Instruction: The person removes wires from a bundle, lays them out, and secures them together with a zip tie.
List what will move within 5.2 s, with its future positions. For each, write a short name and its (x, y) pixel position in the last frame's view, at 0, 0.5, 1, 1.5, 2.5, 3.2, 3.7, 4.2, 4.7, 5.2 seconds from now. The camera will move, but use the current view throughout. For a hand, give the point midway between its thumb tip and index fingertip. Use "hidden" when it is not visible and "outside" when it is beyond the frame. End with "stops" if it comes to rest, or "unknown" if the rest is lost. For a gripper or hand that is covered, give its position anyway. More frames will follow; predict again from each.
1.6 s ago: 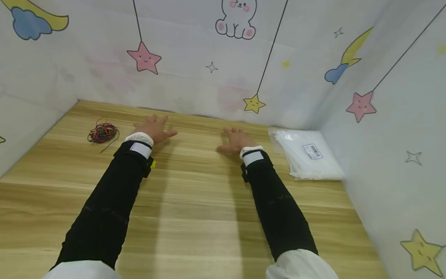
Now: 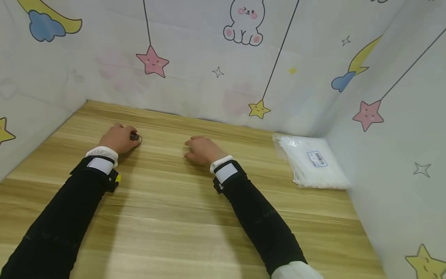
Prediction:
tangled bundle of colored wires: (133, 137) (178, 145) (188, 143) (178, 141) (158, 142) (156, 140) (152, 140) (146, 143) (141, 147) (138, 146)
left hand: (136, 137) (180, 146) (190, 146) (178, 142) (162, 140) (157, 134) (148, 133) (154, 132) (155, 135) (151, 139)
right hand: (182, 149) (183, 146) (195, 141) (209, 138) (230, 148) (241, 144) (250, 146) (254, 147) (257, 144) (263, 142)

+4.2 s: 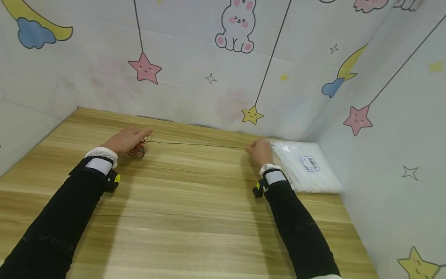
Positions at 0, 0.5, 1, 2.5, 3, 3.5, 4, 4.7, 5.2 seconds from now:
tangled bundle of colored wires: (138, 150) (133, 154) (130, 153) (133, 141) (129, 135) (128, 135) (128, 138) (132, 146) (132, 146)
green wire: (199, 144) (199, 145) (200, 143) (200, 133) (194, 133) (194, 136) (197, 132) (195, 138) (182, 161)
left hand: (147, 139) (148, 141) (144, 146) (138, 124) (127, 118) (129, 121) (130, 120) (117, 121) (91, 146)
right hand: (247, 152) (250, 149) (256, 147) (264, 148) (258, 153) (259, 154) (262, 148) (270, 156) (267, 174)

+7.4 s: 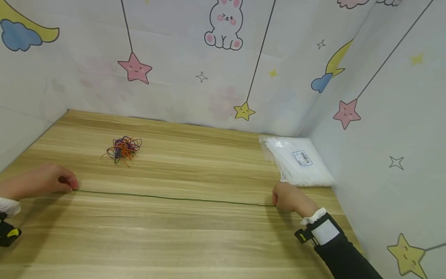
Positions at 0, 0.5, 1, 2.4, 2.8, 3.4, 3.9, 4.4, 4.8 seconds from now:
tangled bundle of colored wires: (124, 148) (124, 148) (124, 148) (124, 148) (127, 148) (152, 150) (175, 148) (179, 147) (176, 152)
right hand: (273, 203) (273, 203) (273, 205) (247, 189) (223, 176) (196, 166) (182, 149) (186, 144) (191, 136)

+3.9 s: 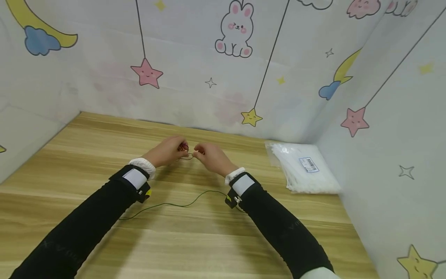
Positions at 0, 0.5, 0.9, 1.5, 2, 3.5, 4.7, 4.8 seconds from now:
tangled bundle of colored wires: (184, 151) (187, 151) (185, 156) (163, 146) (147, 148) (147, 143) stops
purple wire: hidden (196, 144) (198, 140) (197, 146) (198, 146) (204, 139) (208, 143) (209, 143)
left hand: (185, 153) (191, 150) (189, 147) (168, 145) (152, 148) (146, 143) stops
right hand: (190, 153) (195, 147) (199, 140) (217, 149) (234, 144) (249, 137) (260, 140) (261, 141)

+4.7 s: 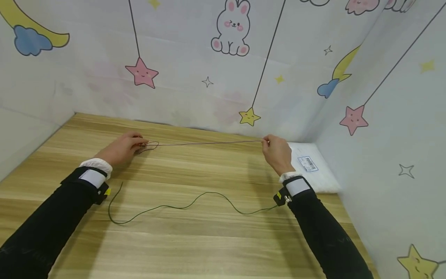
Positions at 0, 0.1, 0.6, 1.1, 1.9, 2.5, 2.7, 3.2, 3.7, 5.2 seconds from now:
tangled bundle of colored wires: (141, 147) (140, 144) (138, 143) (132, 148) (128, 143) (124, 141) (124, 139) (121, 139) (118, 144) (116, 145)
left hand: (143, 144) (142, 144) (140, 145) (135, 144) (127, 136) (123, 133) (121, 130) (123, 125) (123, 136) (123, 138)
right hand: (258, 140) (259, 141) (261, 142) (266, 143) (266, 158) (268, 163) (270, 163) (270, 162) (279, 163) (292, 166)

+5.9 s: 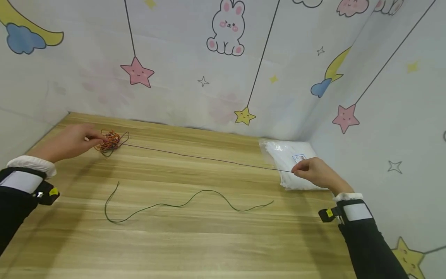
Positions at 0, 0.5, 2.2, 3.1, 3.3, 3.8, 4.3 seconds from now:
purple wire: (206, 158) (183, 176) (175, 193) (181, 195) stops
left hand: (104, 142) (80, 167) (67, 193) (84, 196) (86, 196) (93, 194) (97, 169)
right hand: (288, 172) (281, 184) (279, 193) (273, 197) (271, 198) (263, 196) (257, 189)

